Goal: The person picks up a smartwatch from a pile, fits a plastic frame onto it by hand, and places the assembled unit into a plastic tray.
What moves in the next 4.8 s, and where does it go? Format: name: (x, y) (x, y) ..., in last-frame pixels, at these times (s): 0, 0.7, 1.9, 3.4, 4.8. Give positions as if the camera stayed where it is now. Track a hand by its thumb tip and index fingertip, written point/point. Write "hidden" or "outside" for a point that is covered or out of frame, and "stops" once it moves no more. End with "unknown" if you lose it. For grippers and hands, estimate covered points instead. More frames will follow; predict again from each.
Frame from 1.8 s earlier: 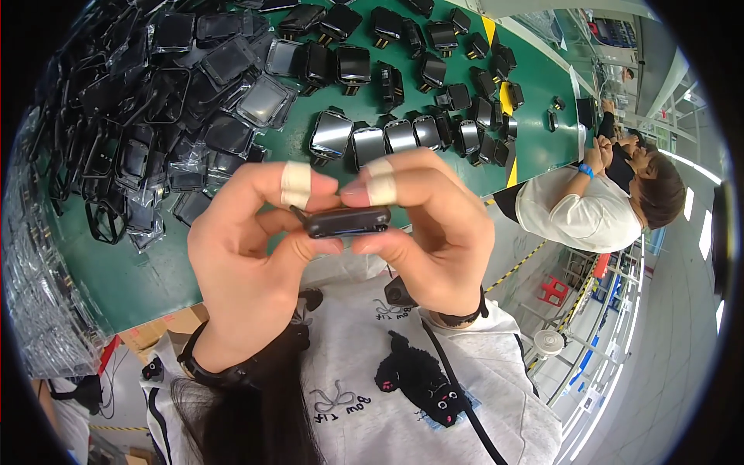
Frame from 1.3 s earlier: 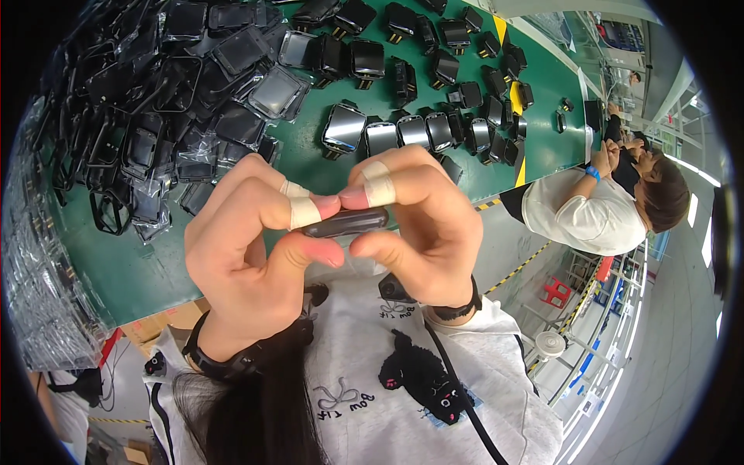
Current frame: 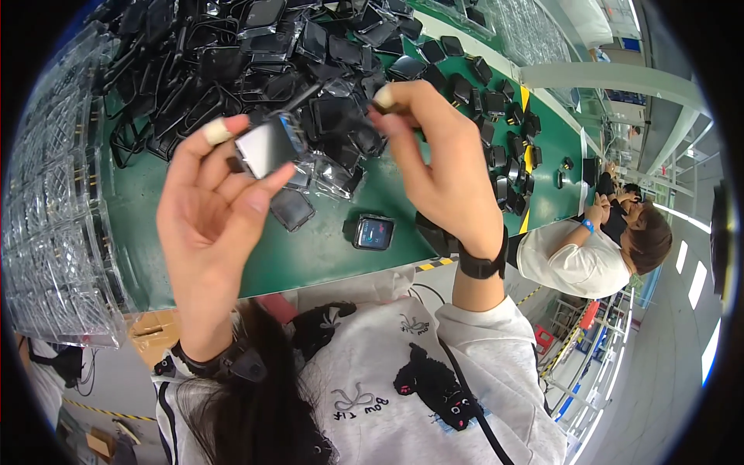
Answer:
black smartwatch: (270, 146) (387, 202) (383, 169) (414, 224) hidden
flat watch screen cover: hidden hidden (421, 251) (414, 228) hidden
black plastic watch frame: (370, 120) (388, 200) (383, 169) (414, 224) hidden
left hand: (267, 177)/(245, 115) (384, 229)/(367, 184) (370, 177)/(363, 134) (390, 232)/(400, 200) (208, 174)/(231, 152)
right hand: (384, 127)/(377, 104) (396, 201)/(400, 167) (423, 258)/(447, 256) (415, 238)/(431, 210) (339, 118)/(333, 102)

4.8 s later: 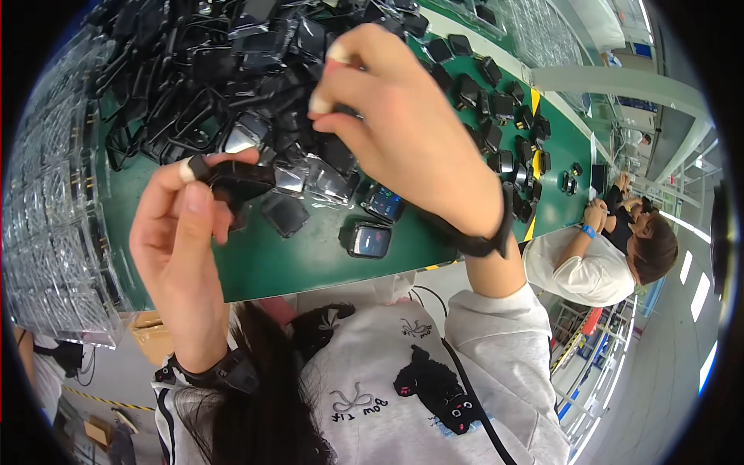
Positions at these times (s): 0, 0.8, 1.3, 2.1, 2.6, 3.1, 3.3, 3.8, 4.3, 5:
black smartwatch: (238, 180) (343, 190) (251, 159) (376, 188) (391, 200) (397, 241) (403, 254) (395, 223) (394, 228) (405, 107)
flat watch screen cover: hidden hidden (338, 122) (418, 222) (401, 208) (402, 245) (409, 255) (400, 226) (399, 232) hidden
black plastic watch frame: (300, 107) (343, 189) (251, 159) (379, 188) (395, 200) (402, 240) (409, 253) (400, 224) (399, 229) hidden
left hand: (194, 187)/(219, 161) (320, 198)/(321, 153) (223, 174)/(227, 134) (367, 211)/(351, 138) (385, 236)/(376, 162) (356, 237)/(382, 212) (367, 241)/(389, 230) (381, 233)/(390, 204) (380, 232)/(380, 219) (376, 176)/(376, 158)
right hand: (334, 124)/(327, 107) (363, 207)/(349, 167) (347, 148)/(329, 101) (406, 248)/(432, 195) (386, 202)/(421, 162) (397, 274)/(415, 215) (408, 277)/(423, 229) (408, 244)/(428, 206) (406, 237)/(420, 217) (413, 123)/(417, 86)

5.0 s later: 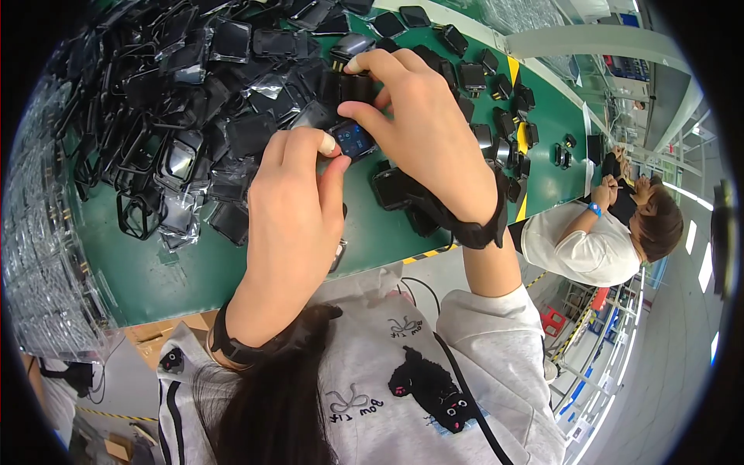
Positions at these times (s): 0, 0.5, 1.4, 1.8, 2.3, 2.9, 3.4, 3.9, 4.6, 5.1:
black smartwatch: (355, 90) (351, 142) stops
black smartwatch: hidden (258, 166) (277, 194) (235, 187) (204, 163) (277, 164) (343, 193) (341, 196) (344, 238) (374, 220)
flat watch screen cover: hidden hidden hidden hidden (280, 86) (339, 188) (374, 207) (348, 204) (344, 242) (374, 224)
black plastic watch frame: hidden hidden (278, 179) (235, 187) (204, 163) (277, 164) (343, 193) (341, 196) (344, 238) (374, 220)
left hand: (330, 168)/(325, 149) (205, 162)/(247, 115) (254, 203)/(259, 159) (211, 198)/(222, 157) (183, 175)/(187, 124) (293, 205)/(250, 110) (348, 234)/(326, 140) (352, 237)/(339, 156) (341, 248)/(333, 213) (374, 246)/(357, 199)
right hand: (366, 105)/(365, 65) (301, 45)/(285, 16) (321, 185)/(297, 161) (266, 157)/(237, 124) (309, 76)/(285, 50) (393, 191)/(381, 171) (382, 223)/(395, 184) (350, 206)/(366, 168) (345, 267)/(365, 216) (366, 249)/(390, 203)

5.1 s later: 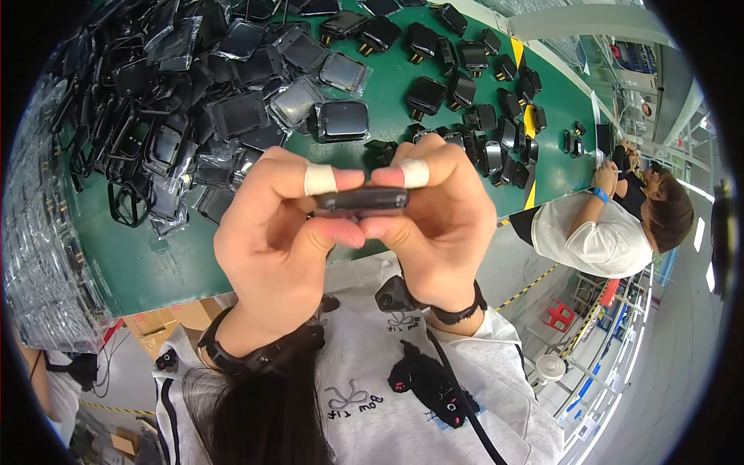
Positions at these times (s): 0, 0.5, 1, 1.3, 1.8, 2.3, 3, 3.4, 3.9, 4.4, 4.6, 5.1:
black smartwatch: (362, 200) (380, 205) (412, 90) hidden hidden hidden hidden hidden hidden hidden hidden hidden
black smartwatch: hidden hidden hidden (290, 176) (253, 143) (234, 158) (243, 140) (265, 137) (346, 172) (344, 171) (344, 183) (365, 214)
flat watch screen cover: hidden hidden hidden hidden hidden hidden (309, 117) (331, 147) (398, 217) (353, 181) (352, 190) (365, 218)
black plastic watch frame: hidden hidden hidden hidden (294, 112) (236, 151) (243, 140) (265, 137) (346, 172) (344, 171) (344, 183) (365, 214)
left hand: (362, 229)/(340, 176) (374, 225)/(381, 169) (374, 219)/(354, 154) (278, 196)/(269, 122) (255, 185)/(231, 116) (226, 184)/(214, 130) (220, 164)/(217, 113) (271, 181)/(240, 107) (337, 211)/(326, 125) (346, 219)/(325, 130) (350, 222)/(336, 144) (347, 221)/(343, 184)
right hand: (356, 234)/(379, 181) (379, 220)/(388, 194) (415, 112)/(411, 75) (331, 53)/(304, 17) (289, 110)/(286, 76) (245, 108)/(233, 74) (358, 176)/outside (361, 203)/(351, 94) (404, 215)/(393, 204) (365, 180)/(366, 148) (364, 190)/(360, 152) (365, 229)/(388, 197)

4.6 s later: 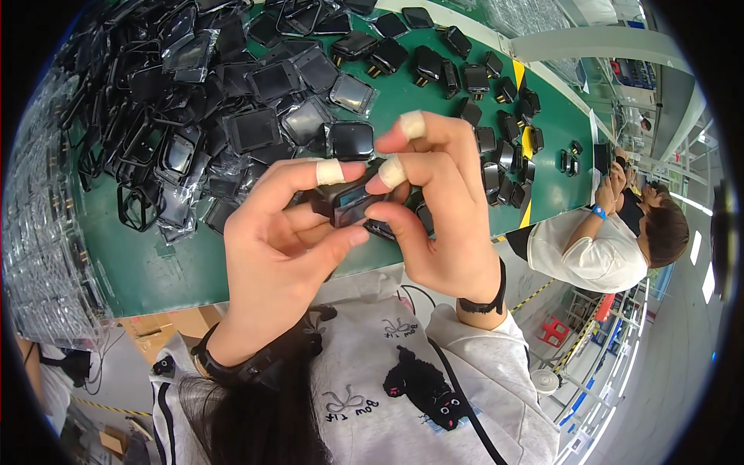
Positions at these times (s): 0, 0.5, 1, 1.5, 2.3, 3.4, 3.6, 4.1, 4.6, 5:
black smartwatch: (352, 200) (370, 230) (368, 232) (369, 234) (399, 150) hidden hidden hidden (400, 145) (400, 145)
black smartwatch: hidden hidden hidden hidden hidden (245, 179) (249, 185) (232, 182) (197, 170) (244, 161)
flat watch screen cover: (359, 207) (371, 235) (371, 237) hidden hidden hidden hidden hidden hidden hidden
flat watch screen cover: hidden hidden hidden hidden hidden hidden hidden hidden (328, 71) (418, 198)
black plastic watch frame: (352, 200) (371, 230) (371, 232) hidden hidden hidden hidden hidden hidden hidden
black plastic watch frame: hidden hidden hidden hidden hidden (249, 166) (248, 181) (232, 180) (197, 170) (244, 161)
left hand: (355, 237)/(346, 163) (354, 236)/(352, 202) (363, 242)/(356, 208) (347, 231)/(339, 201) (328, 190)/(323, 137) (232, 202)/(215, 156) (226, 202)/(214, 165) (215, 199)/(208, 154) (172, 182)/(182, 137) (214, 167)/(224, 123)
right hand: (370, 208)/(369, 173) (370, 245)/(394, 216) (364, 259)/(387, 215) (352, 251)/(375, 218) (398, 166)/(406, 127) (281, 157)/(274, 123) (281, 162)/(261, 129) (260, 155)/(238, 131) (350, 96)/(327, 54) (426, 198)/(435, 179)

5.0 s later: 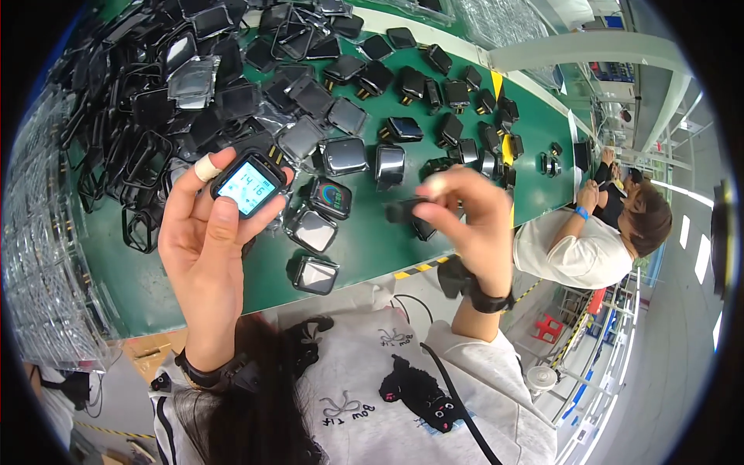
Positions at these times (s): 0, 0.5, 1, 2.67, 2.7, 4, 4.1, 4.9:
black smartwatch: (248, 186) (279, 194) (361, 232) (361, 257) (360, 260) (422, 220) (419, 224) hidden
flat watch screen cover: (407, 212) (419, 245) (382, 283) (361, 262) (360, 263) hidden hidden hidden
black plastic watch frame: (248, 186) (279, 194) (361, 232) (361, 257) (360, 260) hidden hidden hidden
left hand: (221, 193)/(225, 149) (255, 204)/(255, 158) (338, 272)/(333, 175) (344, 255)/(360, 230) (343, 259)/(356, 235) (372, 250)/(372, 222) (377, 254)/(365, 217) (226, 229)/(192, 170)
right hand: (414, 211)/(421, 193) (418, 242)/(431, 225) (399, 304)/(414, 296) (370, 256)/(388, 227) (367, 264)/(386, 233) (412, 238)/(423, 204) (404, 244)/(417, 205) (326, 73)/(305, 55)

